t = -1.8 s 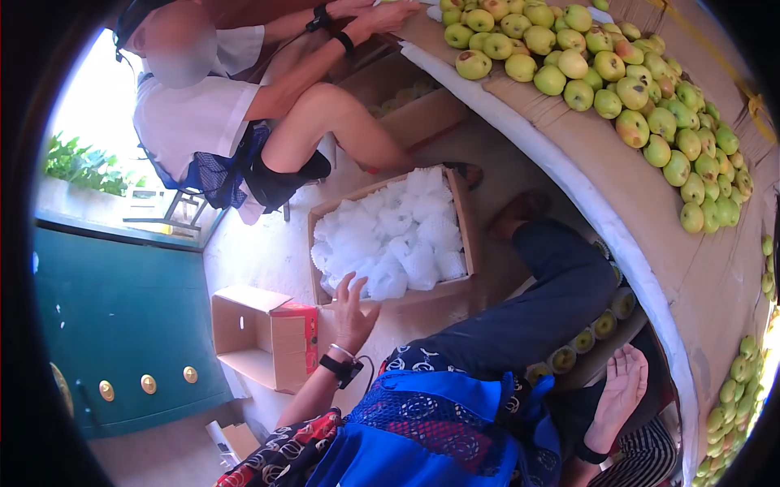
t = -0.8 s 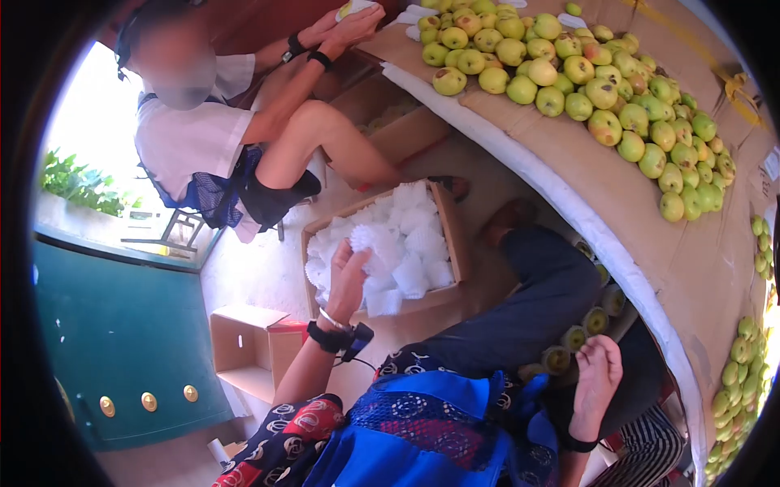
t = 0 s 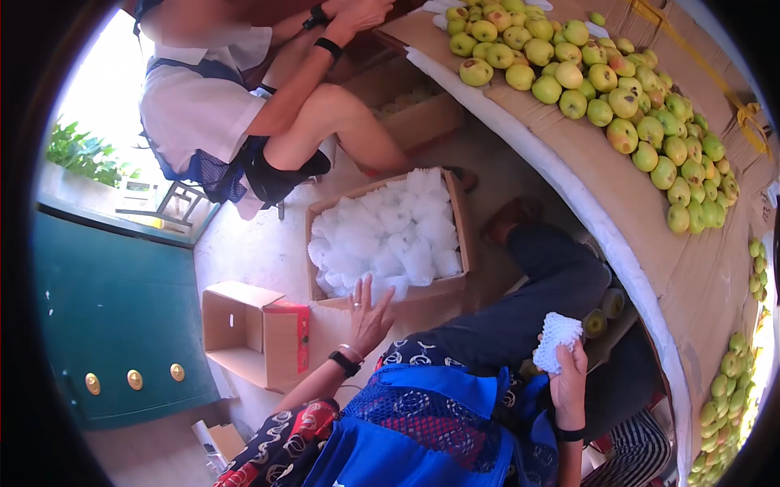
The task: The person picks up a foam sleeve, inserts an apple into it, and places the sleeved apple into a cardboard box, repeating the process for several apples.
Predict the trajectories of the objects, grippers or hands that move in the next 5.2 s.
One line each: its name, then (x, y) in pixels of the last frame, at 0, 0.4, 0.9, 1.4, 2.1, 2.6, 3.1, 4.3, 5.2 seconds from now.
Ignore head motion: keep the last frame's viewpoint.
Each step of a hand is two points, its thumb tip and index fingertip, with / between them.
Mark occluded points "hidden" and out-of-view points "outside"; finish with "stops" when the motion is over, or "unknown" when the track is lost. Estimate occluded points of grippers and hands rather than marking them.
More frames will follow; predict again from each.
white foam net sleeve: (557, 342) (552, 340) (553, 338) (565, 344) (585, 351) (565, 361) (568, 342) (610, 341) (596, 270)
left hand: (391, 314)/(389, 287) (385, 292)/(390, 282) (383, 284)/(385, 282) (385, 290)/(385, 286) (581, 360)/(599, 332) (565, 364)/(590, 335) (572, 337)/(592, 316) (595, 348)/(599, 325) (593, 302)/(601, 286)
right hand: (560, 346)/(558, 325) (558, 343)/(556, 325) (556, 342)/(554, 325) (581, 345)/(573, 327) (592, 368)/(603, 357) (591, 346)/(586, 337) (571, 350)/(567, 337) (598, 348)/(618, 319) (690, 264)/(690, 252)

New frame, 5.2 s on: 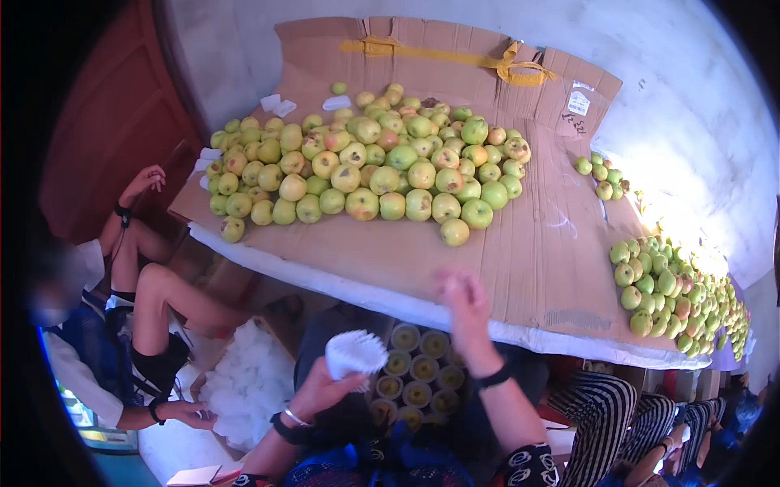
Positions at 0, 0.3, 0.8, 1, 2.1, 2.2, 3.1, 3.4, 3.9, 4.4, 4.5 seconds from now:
white foam net sleeve: (355, 354) (346, 354) (337, 339) (343, 346) (400, 390) (401, 387) (393, 381) (405, 376) (407, 373) (403, 375) (402, 376)
yellow-green apple: (477, 213) (477, 213) (496, 231) (525, 261) (430, 396) (427, 397) (414, 399) (421, 392) stops
left hand: (368, 379)/(370, 362) (346, 351)/(341, 334) (333, 340)/(319, 325) (337, 352)/(331, 335) (403, 408)/(398, 393) (404, 404)/(400, 393) (394, 403)/(392, 399) (396, 402)/(394, 396) (399, 406)/(396, 392) (396, 410)/(395, 406) (401, 413)/(400, 411)
right hand: (445, 287)/(447, 273) (475, 225)/(485, 196) (493, 242)/(504, 215) (518, 273)/(532, 252) (425, 417)/(435, 378) (420, 419)/(435, 376) (404, 417)/(426, 381) (405, 407)/(432, 381) (426, 400)/(431, 382) (417, 400)/(423, 384) (418, 399)/(426, 382)

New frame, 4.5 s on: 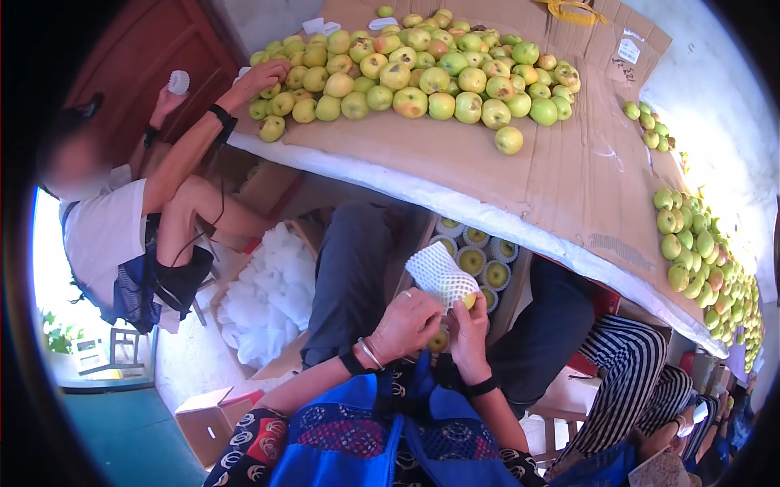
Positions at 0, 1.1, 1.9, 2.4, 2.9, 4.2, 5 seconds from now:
white foam net sleeve: (440, 273) (426, 278) (437, 272) (422, 268) (424, 275) (443, 279) (444, 298)
yellow-green apple: (458, 292) (431, 294) (426, 286) (419, 280) (423, 285) (444, 289) (451, 309)
left hand: (435, 314)/(434, 309) (431, 305)/(427, 269) (433, 300)/(421, 268) (419, 288)/(414, 263) (428, 300)/(412, 258) (421, 301)/(422, 285) (426, 308)/(426, 294)
right hand: (454, 303)/(464, 286) (455, 299)/(456, 294) (448, 297)/(452, 288) (433, 307)/(437, 295) (444, 298)/(449, 289) (429, 308)/(464, 274) (441, 302)/(457, 277)

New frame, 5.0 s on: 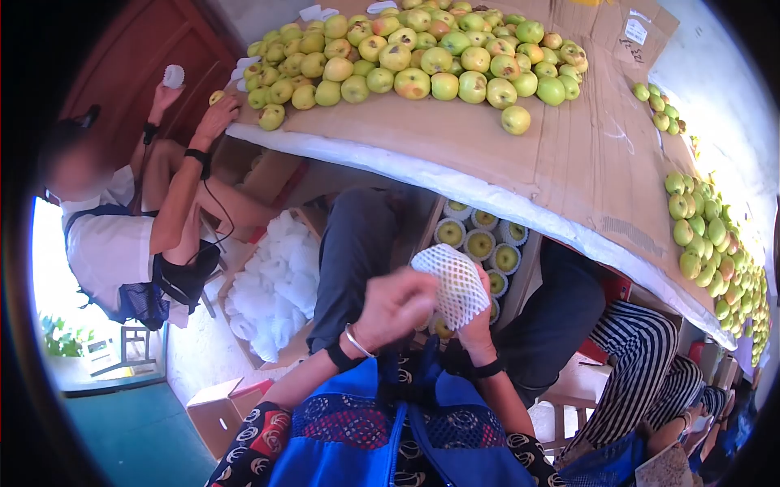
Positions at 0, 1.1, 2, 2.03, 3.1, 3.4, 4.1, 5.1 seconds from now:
white foam net sleeve: (451, 285) (419, 283) (426, 285) (426, 286) (420, 276) (428, 279) (423, 278) (422, 280)
yellow-green apple: (458, 296) (426, 285) (428, 286) (429, 287) (426, 277) (429, 279) (429, 278) (424, 272)
left hand: (432, 295)/(432, 281) (406, 250)/(430, 248) (409, 258)/(423, 253) (412, 264)/(423, 255) (399, 245)/(427, 246) (404, 246)/(426, 249) (420, 259)/(431, 258) (408, 253)/(434, 257)
right hand: (447, 288)/(464, 262) (433, 302)/(439, 277) (417, 297)/(436, 265) (416, 297)/(436, 266) (462, 285)/(463, 278) (440, 287)/(447, 268) (419, 290)/(434, 254) (447, 287)/(446, 276)

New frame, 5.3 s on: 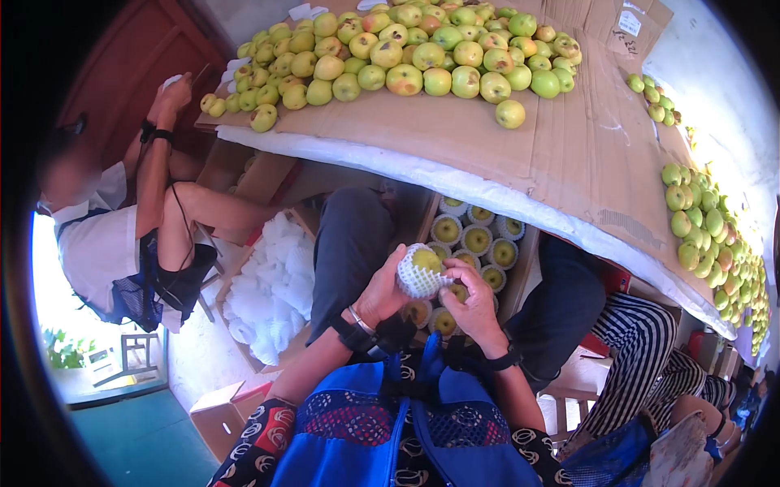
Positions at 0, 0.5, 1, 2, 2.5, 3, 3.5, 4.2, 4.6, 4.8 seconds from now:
white foam net sleeve: (419, 274) (416, 269) (421, 272) (412, 288) (409, 278) (422, 276) (430, 258) (445, 194) stops
yellow-green apple: (423, 265) (421, 263) (424, 267) (414, 287) (409, 277) (421, 275) (433, 256) (445, 192) stops
left hand: (400, 245)/(429, 251) (402, 247)/(422, 249) (397, 250)/(424, 244) (413, 273)/(423, 267) (394, 257)/(416, 253) (401, 259)/(416, 255) (403, 257)/(399, 250) (393, 261)/(399, 250) (398, 266)/(403, 255) (398, 265)/(403, 256)
right hand: (443, 291)/(447, 274) (428, 295)/(433, 285) (436, 303)/(468, 261) (401, 305)/(427, 261) (442, 284)/(452, 264) (435, 280)/(429, 272) (453, 261)/(449, 257) (469, 192)/(470, 198) stops

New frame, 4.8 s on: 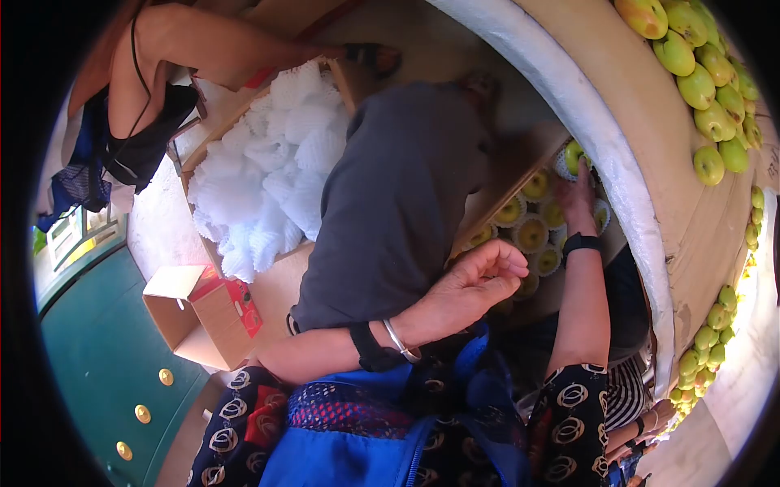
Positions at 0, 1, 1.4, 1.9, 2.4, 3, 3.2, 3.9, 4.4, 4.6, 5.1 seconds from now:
left hand: (515, 283)/(526, 269) (514, 291)/(525, 281) (517, 307)/(526, 299) (170, 245)/(169, 228) (240, 255)/(240, 250) (279, 240)/(280, 234) (254, 245)/(253, 240) (222, 283)/(218, 278) (230, 279)/(221, 269) (237, 278)/(219, 269) (239, 270)/(220, 260)
right hand: (585, 159)/(571, 162) (583, 158)/(574, 160) (584, 162)/(573, 162) (590, 229)/(576, 220) (532, 155)/(517, 148) (484, 108)/(480, 95) (493, 135)/(485, 103) (534, 124)/(532, 118) (526, 152)/(519, 138) (526, 149)/(522, 138) (541, 154)/(545, 148)

